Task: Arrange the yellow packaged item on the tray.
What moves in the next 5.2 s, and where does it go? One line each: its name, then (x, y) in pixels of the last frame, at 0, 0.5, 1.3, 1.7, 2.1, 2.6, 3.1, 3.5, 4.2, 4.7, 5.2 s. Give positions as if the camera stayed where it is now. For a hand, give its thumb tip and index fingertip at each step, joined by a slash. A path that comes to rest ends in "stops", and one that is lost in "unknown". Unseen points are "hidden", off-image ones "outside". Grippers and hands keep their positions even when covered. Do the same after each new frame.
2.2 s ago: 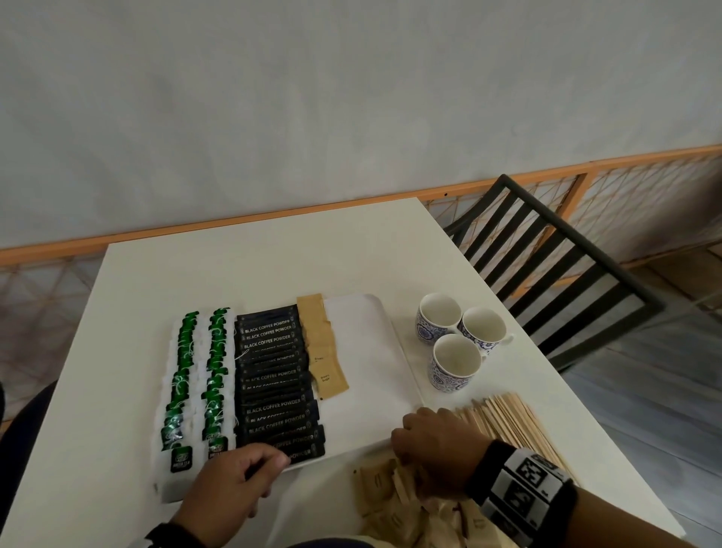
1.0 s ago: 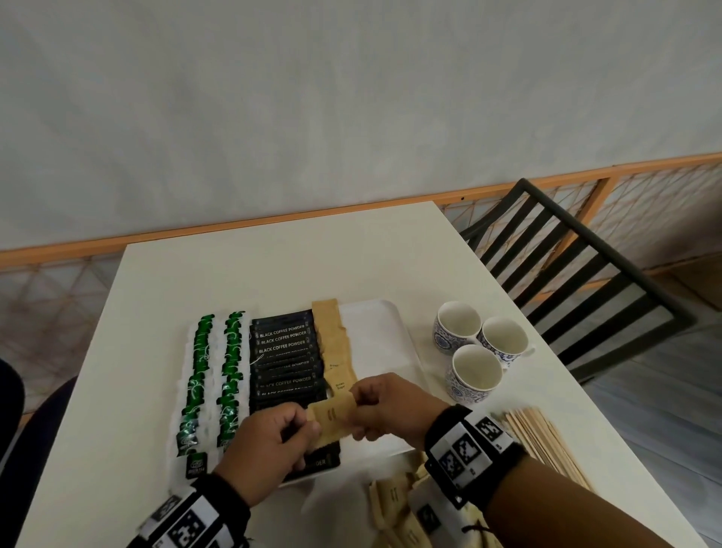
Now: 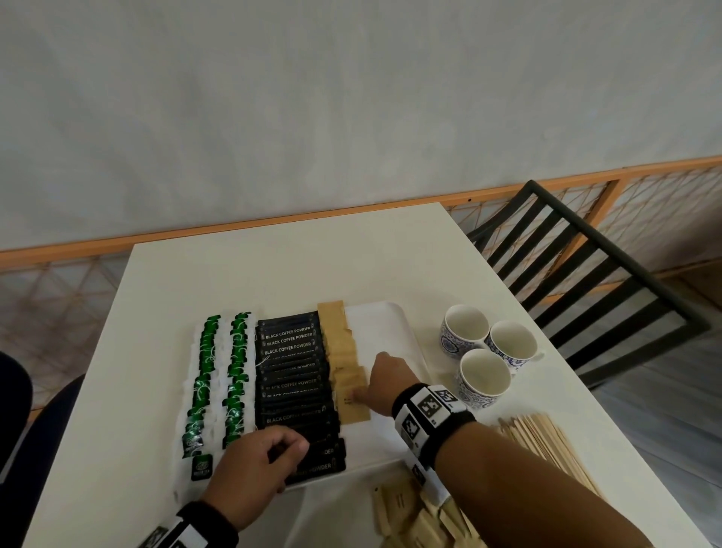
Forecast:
yellow-brown sugar packet: (396, 505) (396, 505) (391, 513) (349, 480) (327, 450) (370, 426) (354, 413) (353, 411) (353, 411) (353, 411) hidden
yellow-brown sugar packet: hidden hidden hidden (400, 509) (400, 509) (400, 509) (400, 509) (398, 513) (344, 514) (345, 452) (358, 422)
left hand: (303, 445)/(307, 457) (303, 450)/(307, 463) (308, 522)/(313, 527) (327, 472)/(331, 469) (313, 440)/(313, 459) (316, 473)/(312, 492) (305, 479)/(302, 497) (300, 491)/(297, 507) (339, 507)/(341, 491) (313, 453)/(321, 483) (297, 451)/(311, 475)
right hand: (353, 392)/(377, 372) (347, 401)/(370, 379) (412, 526)/(402, 505) (355, 464)/(359, 459) (329, 451)/(341, 459) (364, 425)/(378, 414) (351, 412)/(359, 379) (400, 474)/(406, 465) (340, 487)/(333, 474) (345, 439)/(350, 439) (355, 405)/(361, 399)

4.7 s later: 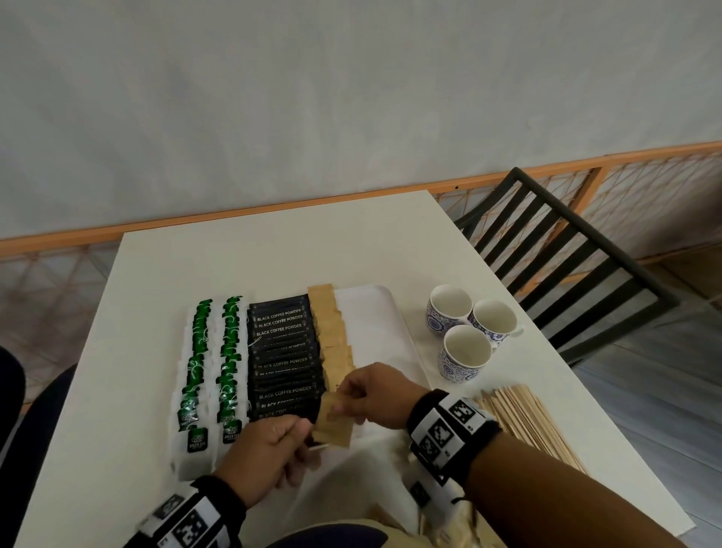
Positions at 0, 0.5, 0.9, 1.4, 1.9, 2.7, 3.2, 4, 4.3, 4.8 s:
yellow-brown sugar packet: (334, 419) (347, 395) (345, 396) (345, 396) (345, 396) (345, 396) (345, 396) hidden hidden hidden
yellow-brown sugar packet: hidden hidden hidden hidden hidden (347, 482) (330, 432) (354, 404) (347, 402) hidden
yellow-brown sugar packet: hidden hidden hidden hidden (349, 498) hidden hidden (293, 414) (290, 411) (323, 420)
left hand: (304, 423)/(312, 449) (288, 421)/(302, 442) (279, 436)/(293, 458) (277, 455)/(289, 478) (355, 533)/(323, 523) (306, 505)/(316, 509) (305, 447)/(293, 459) (278, 415)/(293, 395) (271, 413)/(284, 389) (306, 422)/(306, 415)
right hand: (334, 409)/(339, 409) (344, 381)/(351, 376) (347, 416)/(357, 394) (373, 529)/(353, 522) (371, 509)/(345, 459) (345, 488)/(372, 443) (333, 435)/(341, 441) (362, 403)/(377, 406) (355, 399)/(364, 385) (313, 422)/(325, 422)

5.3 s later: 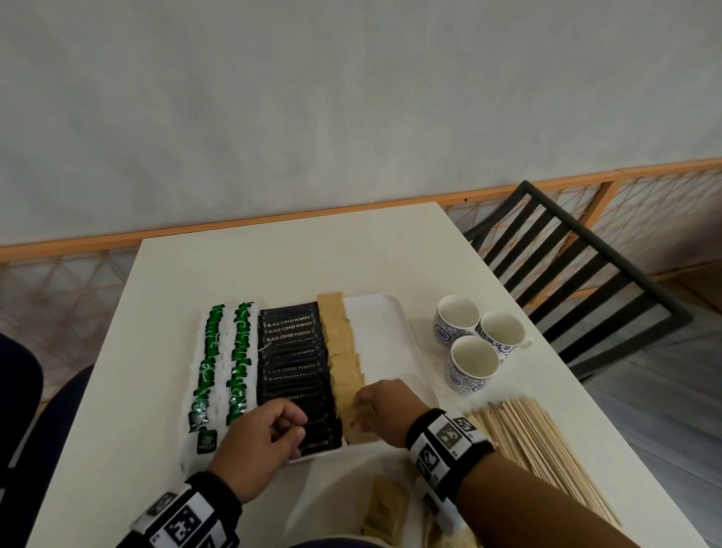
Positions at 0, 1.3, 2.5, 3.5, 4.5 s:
yellow-brown sugar packet: (385, 508) (381, 519) (364, 419) stops
left hand: (297, 433)/(302, 429) (294, 450)/(297, 449) (337, 434)/(350, 430) (323, 445)/(330, 444) (339, 444)/(337, 463)
right hand: (357, 418)/(354, 403) (372, 493)/(376, 471) (368, 423)/(385, 418) (388, 430)/(391, 417) (384, 473)/(372, 462)

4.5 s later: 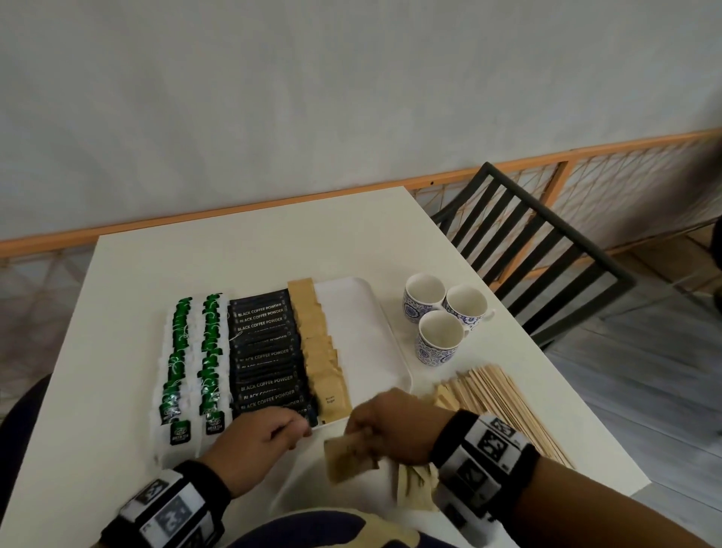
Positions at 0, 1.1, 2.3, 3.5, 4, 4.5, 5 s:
yellow-brown sugar packet: (347, 456) (336, 396) (331, 400) (329, 401) (329, 401) hidden hidden
yellow-brown sugar packet: hidden hidden hidden hidden (362, 464) (311, 410) (318, 423)
left hand: (312, 420)/(312, 439) (310, 416)/(313, 426) (298, 420)/(302, 428) (293, 430)/(296, 443) (298, 426)/(299, 439) (302, 418)/(294, 434) (320, 414)/(306, 426)
right hand: (357, 443)/(346, 435) (342, 386)/(338, 375) (335, 396)/(353, 370) (384, 466)/(376, 464) (343, 440)/(343, 438) (316, 390)/(314, 391) (313, 434)/(330, 428)

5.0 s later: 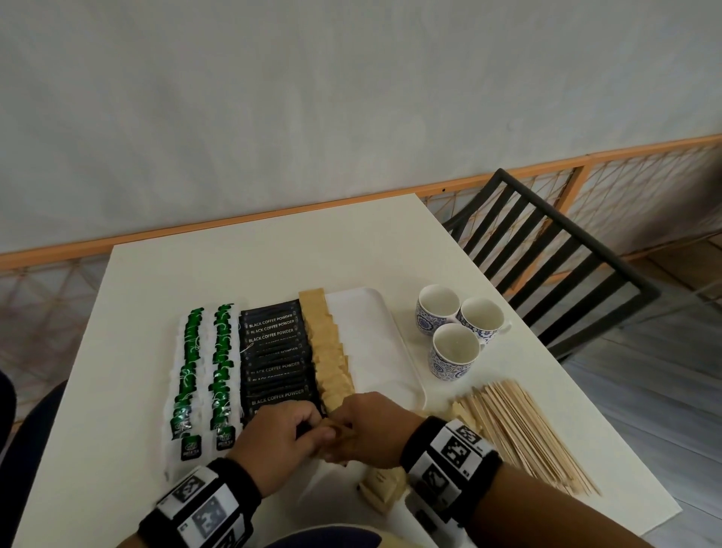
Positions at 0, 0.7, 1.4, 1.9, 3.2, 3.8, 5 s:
yellow-brown sugar packet: (331, 443) (342, 412) stops
left hand: (332, 433)/(318, 445) (302, 427)/(307, 426) (314, 419)/(322, 410) (321, 403)/(325, 381) (313, 361)/(314, 350) (309, 361)/(312, 348) (230, 516)/(224, 524)
right hand: (325, 453)/(342, 446) (341, 413)/(346, 392) (352, 392)/(363, 380) (361, 384)/(361, 381) (341, 336)/(345, 331) (332, 322)/(331, 325) (402, 414)/(388, 397)

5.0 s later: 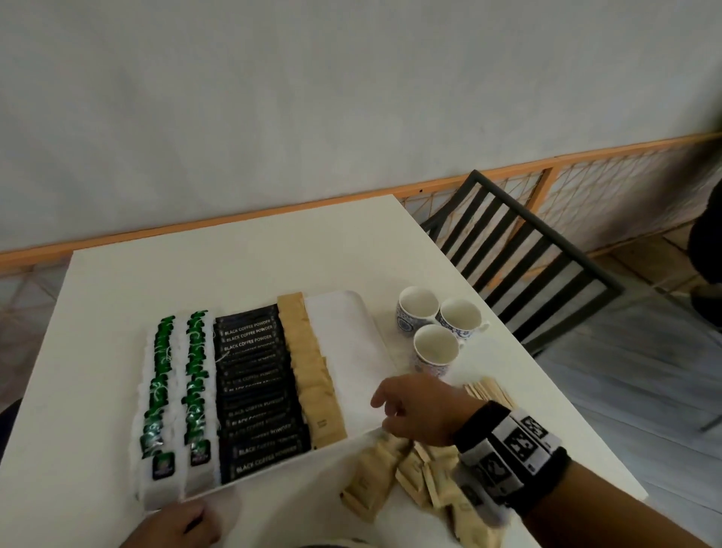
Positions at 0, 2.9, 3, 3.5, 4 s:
yellow-brown sugar packet: hidden (367, 474) (367, 474) (358, 483) (348, 492)
yellow-brown sugar packet: hidden hidden hidden (475, 527) (430, 532)

